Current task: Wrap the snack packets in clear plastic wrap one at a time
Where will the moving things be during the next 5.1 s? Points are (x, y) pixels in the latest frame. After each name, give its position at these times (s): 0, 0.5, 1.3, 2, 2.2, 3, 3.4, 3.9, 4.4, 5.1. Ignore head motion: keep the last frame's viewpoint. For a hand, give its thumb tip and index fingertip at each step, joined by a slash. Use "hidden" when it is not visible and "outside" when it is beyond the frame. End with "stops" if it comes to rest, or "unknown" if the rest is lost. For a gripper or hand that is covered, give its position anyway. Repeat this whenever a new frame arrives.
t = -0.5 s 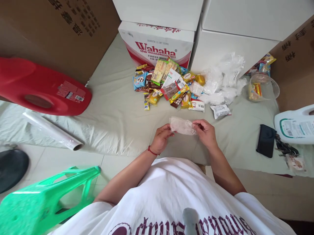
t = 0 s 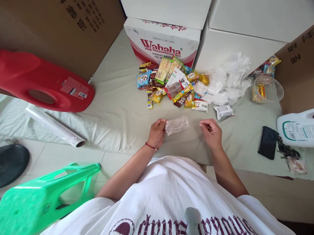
clear plastic wrap sheet: (177, 125) (182, 125) (175, 126) (174, 129) (173, 132) (182, 132) (185, 132) (178, 136) stops
left hand: (168, 119)/(166, 124) (170, 123)/(168, 126) (169, 121)/(167, 123) (167, 122)/(168, 125) (166, 118)/(166, 123) (158, 120)/(157, 124) (162, 124)/(161, 127) (162, 123)/(159, 126) (158, 117)/(161, 123) (161, 119)/(161, 125)
right hand: (200, 125)/(199, 124) (177, 131)/(179, 132) (185, 132)/(183, 132) (179, 124)/(180, 127) (178, 127)/(179, 129) (209, 120)/(207, 119) (165, 124)/(163, 123) (165, 125)/(161, 125) (170, 128)/(166, 128) (169, 127)/(166, 128)

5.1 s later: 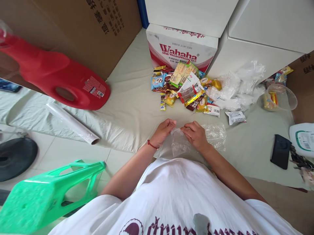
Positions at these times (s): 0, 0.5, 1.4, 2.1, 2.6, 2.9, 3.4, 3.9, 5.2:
clear plastic wrap sheet: (196, 138) (189, 131) (189, 135) (185, 136) (190, 134) (189, 134) (186, 134) (188, 136) (188, 136)
left hand: (177, 122)/(175, 127) (166, 120)/(165, 123) (159, 126)/(160, 125) (166, 119)/(162, 128) (175, 134)/(176, 137) (173, 126)/(174, 122) (173, 129)/(173, 118) (172, 131)/(172, 119) (175, 122)/(167, 112)
right hand: (183, 130)/(179, 130) (189, 136)/(184, 136) (191, 128)/(191, 131) (206, 127)/(207, 129) (202, 126)/(206, 132) (207, 127)/(207, 128) (202, 144)/(196, 136) (185, 133)/(184, 135) (185, 130)/(182, 131)

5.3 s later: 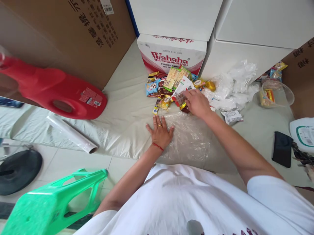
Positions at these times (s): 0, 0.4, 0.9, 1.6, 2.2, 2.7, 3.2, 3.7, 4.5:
clear snack packet with red ends: (181, 98) (191, 89) (179, 132) (180, 131) (176, 132) (176, 132) (176, 132) (176, 132) hidden
dark brown snack bar: (186, 109) (186, 109) (186, 109) (186, 109) (184, 122) (181, 133) (178, 139) (183, 127) (183, 133)
right hand: (186, 102)/(182, 95) (191, 90)/(190, 91) (179, 137)/(177, 129) (180, 136)/(177, 130) unknown

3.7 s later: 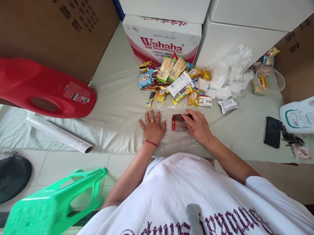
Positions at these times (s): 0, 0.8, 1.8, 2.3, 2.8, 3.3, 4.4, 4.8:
dark brown snack bar: (182, 119) (181, 124) (184, 125) (184, 125) (184, 125) (184, 125) (182, 125) (191, 91)
dark snack packet with white ends: (187, 83) (187, 83) (187, 83) (187, 83) (187, 83) (188, 84) (220, 125) (220, 125)
white snack packet: (179, 84) (179, 84) (179, 84) (174, 83) (177, 95) stops
long yellow snack stick: (182, 96) (182, 96) (182, 97) (188, 103) stops
right hand: (186, 124)/(180, 117) (183, 130)/(180, 119) (192, 97)/(186, 92) (189, 91)/(184, 86) (205, 116)/(199, 115) (191, 82)/(193, 81) (188, 130)/(186, 120) (200, 99)/(199, 87)

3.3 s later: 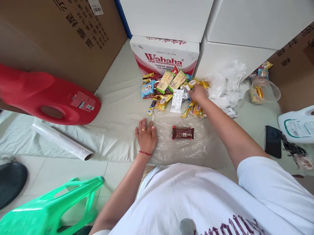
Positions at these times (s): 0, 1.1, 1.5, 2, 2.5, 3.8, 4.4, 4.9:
dark brown snack bar: (184, 133) (182, 133) (191, 101) stops
dark snack packet with white ends: (187, 94) (219, 134) (219, 134) (220, 135) (185, 133) (173, 131) stops
light blue snack packet: (197, 97) (197, 97) (197, 97) (197, 97) (197, 97) (200, 101) (188, 118) (179, 130)
left hand: (153, 127)/(152, 122) (161, 130)/(161, 122) (161, 130)/(161, 122) (161, 130)/(162, 122) (161, 130)/(162, 122) (161, 130)/(162, 122) (157, 129)/(158, 124) (158, 138)/(162, 135)
right hand: (191, 92)/(192, 91) (187, 138)/(185, 129) (199, 109)/(198, 97) (221, 141)/(219, 130) (185, 141)/(182, 127) (202, 102)/(202, 97) (196, 120)/(193, 119) (177, 140)/(176, 132)

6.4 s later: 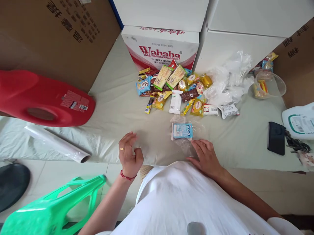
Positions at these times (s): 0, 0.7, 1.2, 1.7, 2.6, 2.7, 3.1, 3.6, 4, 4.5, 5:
clear plastic wrap sheet: (185, 134) (190, 136) (187, 135) (189, 136) (175, 130) (175, 129) (179, 131) (179, 131) (184, 133) (186, 135) (182, 135)
left hand: (136, 147)/(141, 138) (178, 135)/(194, 137) (163, 130)/(167, 131) (162, 130)/(161, 124) (142, 139)/(149, 141) (141, 142)/(149, 142) (159, 145)/(166, 140) (159, 124)/(161, 124) (176, 148)/(183, 146) (180, 152)/(188, 148) (143, 135)/(144, 134)
right hand: (187, 158)/(188, 143) (182, 159)/(175, 155) (189, 147)/(190, 144) (187, 151)/(183, 152) (184, 136)/(183, 136) (182, 130)/(182, 131) (179, 126)/(178, 127) (180, 128)/(179, 129) (179, 128)/(178, 130) (179, 128)/(173, 129) (178, 128)/(173, 129)

